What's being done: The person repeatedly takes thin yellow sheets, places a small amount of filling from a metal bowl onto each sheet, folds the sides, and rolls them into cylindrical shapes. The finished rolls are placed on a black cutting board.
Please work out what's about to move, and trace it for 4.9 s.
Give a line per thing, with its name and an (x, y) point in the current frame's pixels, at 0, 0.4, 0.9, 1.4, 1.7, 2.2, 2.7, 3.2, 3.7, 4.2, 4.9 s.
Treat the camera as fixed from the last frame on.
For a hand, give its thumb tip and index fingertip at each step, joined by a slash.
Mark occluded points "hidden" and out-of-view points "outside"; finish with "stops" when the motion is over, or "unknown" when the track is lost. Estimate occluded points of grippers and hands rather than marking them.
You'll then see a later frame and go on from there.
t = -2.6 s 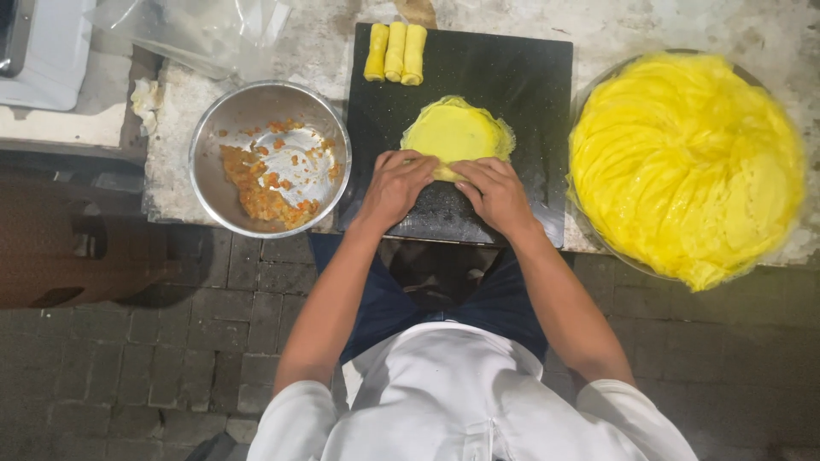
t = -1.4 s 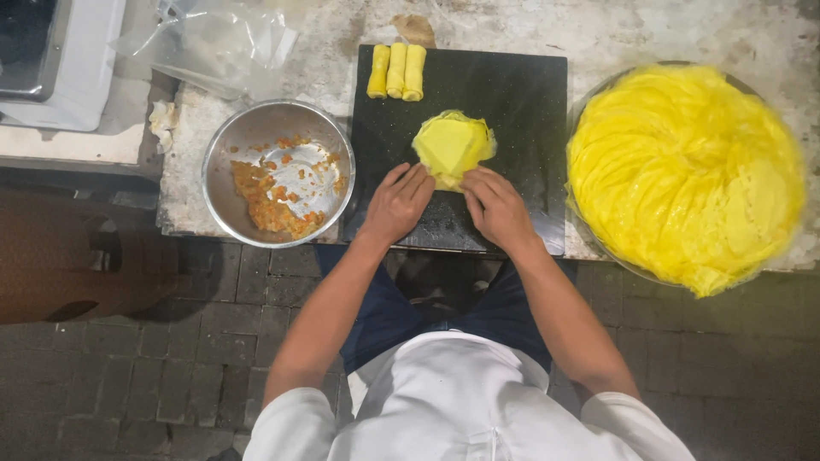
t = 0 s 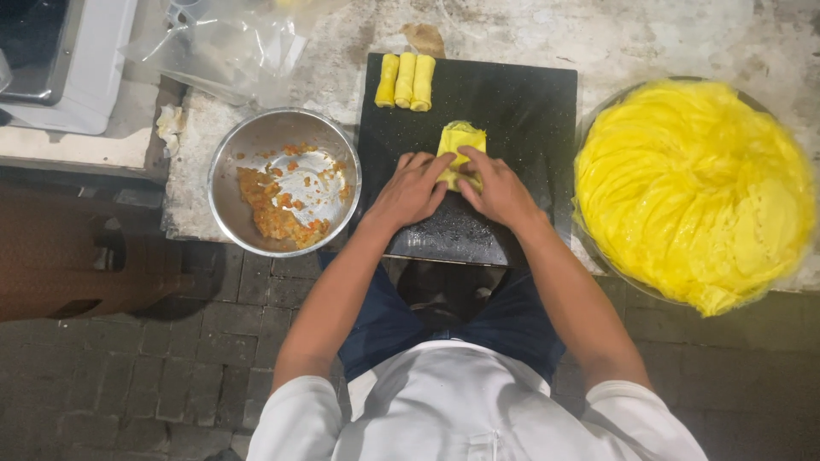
thin yellow wrapper sheet: (460, 155) (461, 157) (461, 154) (463, 149) (462, 144) (466, 141) (465, 133) (469, 132) (465, 132) (449, 128) (462, 83)
left hand: (443, 185)/(454, 158) (453, 182)/(443, 152) (450, 162)/(447, 145) (451, 158)/(452, 152) (454, 147)/(452, 136) (452, 146)/(452, 135) (449, 119)/(450, 106) (456, 134)/(459, 112) (453, 138)/(456, 117) (432, 198)/(423, 162) (405, 210)/(397, 191)
right hand: (459, 183)/(458, 150) (474, 202)/(499, 168) (478, 163)/(480, 161) (474, 171)/(478, 159) (485, 150)/(482, 146) (476, 158)/(477, 143) (487, 124)/(486, 124) (476, 141)/(473, 126) (478, 133)/(480, 135) (450, 143)/(454, 121) (458, 84)/(477, 68)

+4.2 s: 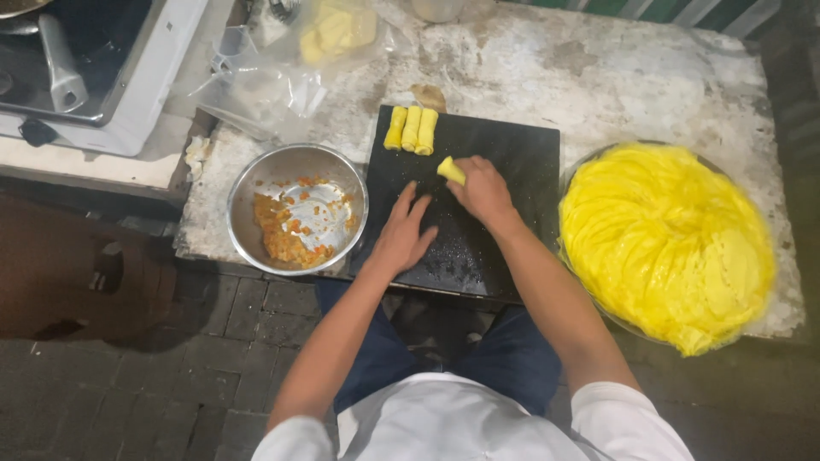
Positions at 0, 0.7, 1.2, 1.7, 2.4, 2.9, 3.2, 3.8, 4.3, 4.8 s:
thin yellow wrapper sheet: (452, 172) (464, 135) (440, 131) (444, 140) stops
thin yellow wrapper sheet: hidden hidden hidden (750, 274) (766, 277) (768, 273) (764, 271) (761, 272) (756, 269) (761, 280)
left hand: (435, 229)/(429, 198) (410, 239)/(403, 222) (408, 237)/(403, 224) (414, 243)/(411, 229) (423, 243)/(415, 231) (422, 243)/(415, 230) (424, 244)/(418, 231) stops
right hand: (452, 184)/(457, 165) (461, 136)/(478, 124) (439, 135)/(451, 124) (518, 241)/(519, 222) (733, 294)/(740, 290) (752, 277)/(748, 276) (764, 273)/(759, 270) (746, 274)/(746, 275) (750, 272)/(742, 270) (748, 263)/(765, 258)

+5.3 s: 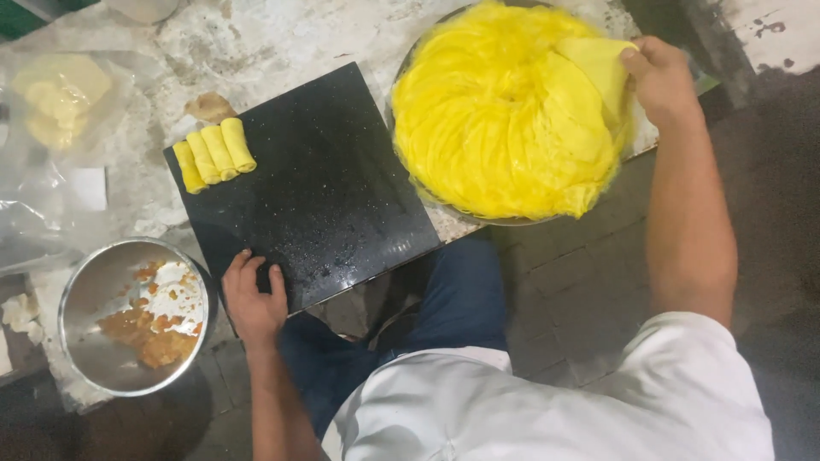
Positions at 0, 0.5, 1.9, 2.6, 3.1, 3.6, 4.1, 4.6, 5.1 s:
thin yellow wrapper sheet: (602, 72) (659, 54) (290, 195) (308, 228) (305, 222) stops
portion of orange filling: hidden hidden hidden hidden hidden (178, 354) (193, 337) (192, 343) (159, 364)
left hand: (273, 268)/(262, 258) (271, 270)/(261, 260) (257, 228)/(263, 221) (265, 267)/(268, 257) (218, 375)/(207, 365) (147, 395)/(125, 405) (148, 391)/(128, 402) stops
right hand: (627, 48)/(621, 61) (719, 10)/(712, 13) (297, 232)/(286, 232) (322, 306)/(317, 303) (234, 316)/(213, 320) (168, 349)/(167, 355) (172, 322)/(178, 330) (171, 342)/(188, 343) (137, 379)/(156, 362)

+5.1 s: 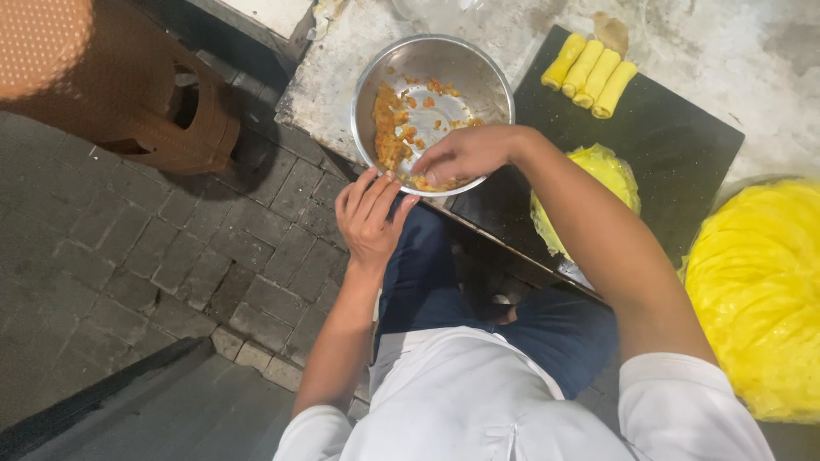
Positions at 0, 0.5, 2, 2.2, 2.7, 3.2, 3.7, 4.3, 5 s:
portion of orange filling: (433, 182) (437, 181) (582, 237) (582, 236) (582, 234) (585, 242) (586, 237) (574, 233) (586, 235)
left hand: (420, 195)/(400, 184) (421, 195)/(400, 185) (569, 240)/(581, 227) (570, 255)/(593, 224) (574, 257)/(600, 223) (589, 259)/(603, 242) (573, 252)/(587, 237) (543, 243)/(544, 236) (558, 231)/(561, 230)
right hand: (425, 179)/(417, 174) (426, 183)/(416, 171) (584, 247)/(605, 225) (584, 248)/(598, 232) (593, 247)/(603, 240) (593, 249)/(604, 249) (627, 242)/(638, 237) (468, 154)/(464, 157) (611, 246)/(617, 243)

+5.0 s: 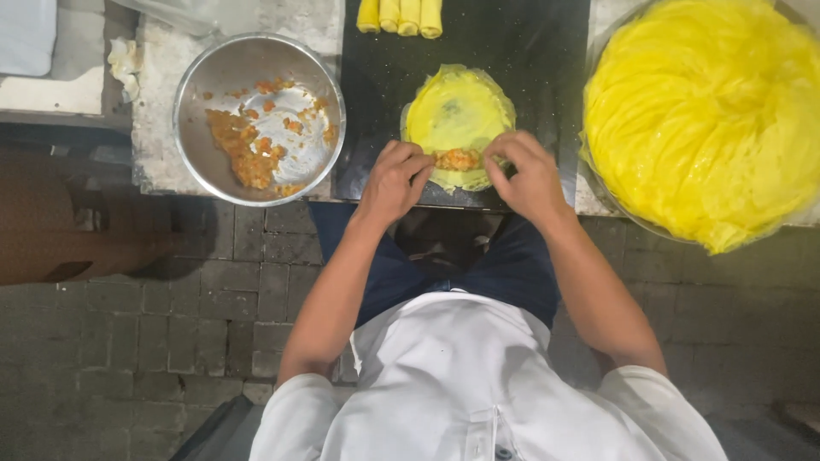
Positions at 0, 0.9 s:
left hand: (434, 168)/(436, 167) (452, 181)/(450, 175)
right hand: (484, 160)/(486, 154) (465, 175)/(470, 173)

